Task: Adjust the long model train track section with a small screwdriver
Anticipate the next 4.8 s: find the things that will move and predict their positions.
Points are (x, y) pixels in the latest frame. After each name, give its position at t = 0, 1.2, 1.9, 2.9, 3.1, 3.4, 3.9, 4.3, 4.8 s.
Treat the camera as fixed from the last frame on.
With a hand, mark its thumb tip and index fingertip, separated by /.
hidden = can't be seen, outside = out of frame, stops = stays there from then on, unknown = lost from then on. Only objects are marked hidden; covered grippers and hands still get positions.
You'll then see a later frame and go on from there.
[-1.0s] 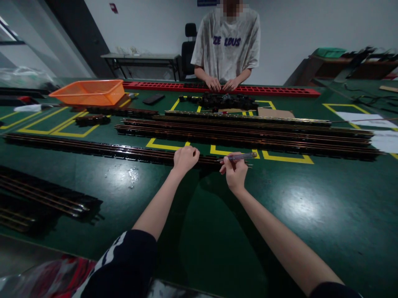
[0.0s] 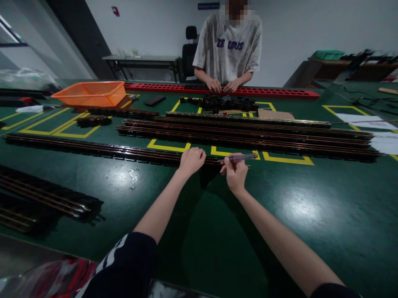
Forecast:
long black model train track section: (119, 151) (117, 151) (115, 151) (110, 151) (109, 150) (107, 151) (106, 151) stops
left hand: (205, 151)/(203, 157) (195, 149)/(194, 156) (200, 151)/(199, 157) (193, 150)/(192, 155) (192, 150)/(191, 155) (191, 150)/(190, 155) (201, 151)/(199, 156) stops

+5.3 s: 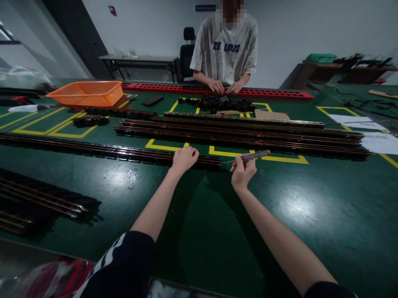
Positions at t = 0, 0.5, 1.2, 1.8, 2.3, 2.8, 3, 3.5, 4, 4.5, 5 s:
long black model train track section: (101, 151) (97, 149) (106, 150) (124, 152) (130, 153) (139, 154) (144, 155) (150, 157) (160, 159) (161, 158) (168, 160)
small purple-handled screwdriver: (251, 156) (239, 162) (210, 174) (213, 167) (213, 168) stops
right hand: (238, 155)/(239, 157) (229, 155)/(229, 155) (205, 168)/(204, 165) (220, 164)/(213, 157) (216, 165)/(211, 160) (212, 167)/(210, 163) (216, 166)/(209, 161) (209, 168)/(209, 163) (217, 166)/(210, 162) (209, 167)/(207, 164) (209, 168)/(208, 163)

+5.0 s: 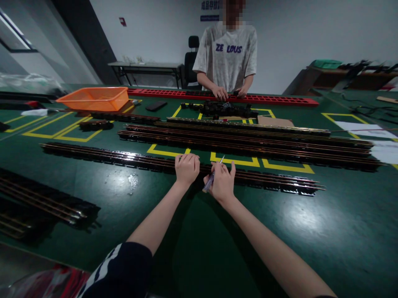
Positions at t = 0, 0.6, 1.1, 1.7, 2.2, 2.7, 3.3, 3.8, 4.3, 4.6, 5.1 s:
long black model train track section: (169, 166) (179, 166) (179, 166) (180, 167) (187, 167) (192, 167) (197, 168) (201, 169) (209, 169) stops
right hand: (210, 175)/(209, 170) (214, 176)/(210, 168) (207, 173)/(209, 171) (206, 174)/(209, 170) (212, 173)/(212, 169) (216, 173)/(209, 166) (211, 173)/(211, 168) (211, 174)/(209, 169) (218, 173)/(211, 170) stops

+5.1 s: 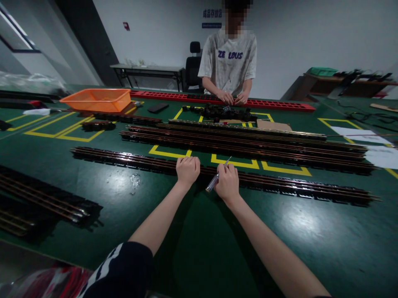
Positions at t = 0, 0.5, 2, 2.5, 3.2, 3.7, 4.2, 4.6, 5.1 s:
long black model train track section: (210, 171) (212, 172) (210, 172) (225, 173) (226, 174) (236, 176) (237, 176) (238, 176) (247, 178)
right hand: (219, 176)/(216, 172) (219, 176)/(216, 172) (208, 175)/(210, 170) (218, 172)/(212, 167) (210, 174)/(211, 166) (218, 174)/(213, 169) (208, 173)/(212, 167) (207, 174)/(211, 166) (215, 174)/(210, 167)

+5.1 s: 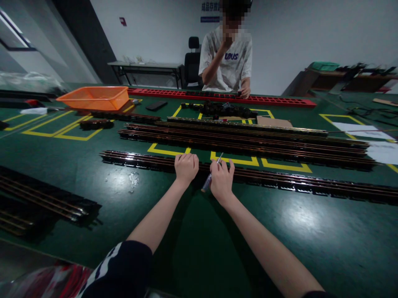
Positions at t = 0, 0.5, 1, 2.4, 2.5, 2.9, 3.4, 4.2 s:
long black model train track section: (247, 175) (249, 176) (250, 176) (257, 178) (257, 178) (257, 178) (261, 178) (264, 178)

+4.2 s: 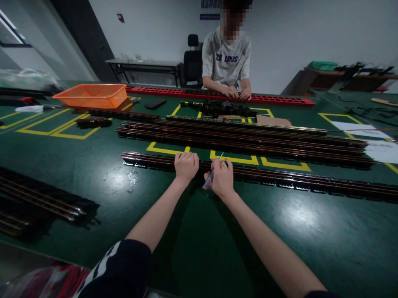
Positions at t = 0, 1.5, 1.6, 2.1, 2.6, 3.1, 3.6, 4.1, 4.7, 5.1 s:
long black model train track section: (264, 177) (266, 177) (266, 176) (267, 177) (269, 178) (275, 182) (274, 185) (268, 184) (263, 183) (254, 181)
small purple-handled screwdriver: (212, 175) (211, 175) (212, 176) (224, 173) (234, 171) (233, 174) (213, 183) (213, 179) (209, 180) (211, 182)
left hand: (196, 154)/(197, 160) (196, 155)/(197, 161) (196, 154)/(197, 161) (196, 155)/(196, 162) (196, 155)/(197, 162) (196, 155)/(196, 162) (197, 159)/(197, 165) (186, 162)/(190, 165) (162, 156)/(167, 158) (161, 159)/(166, 163)
right hand: (209, 172)/(210, 164) (213, 171)/(210, 163) (212, 171)/(210, 165) (221, 166)/(223, 168) (233, 164)/(234, 167) (233, 166)/(233, 168) (204, 176)/(208, 169) (202, 174)/(212, 172) (212, 175)/(207, 172) (205, 176)/(207, 176)

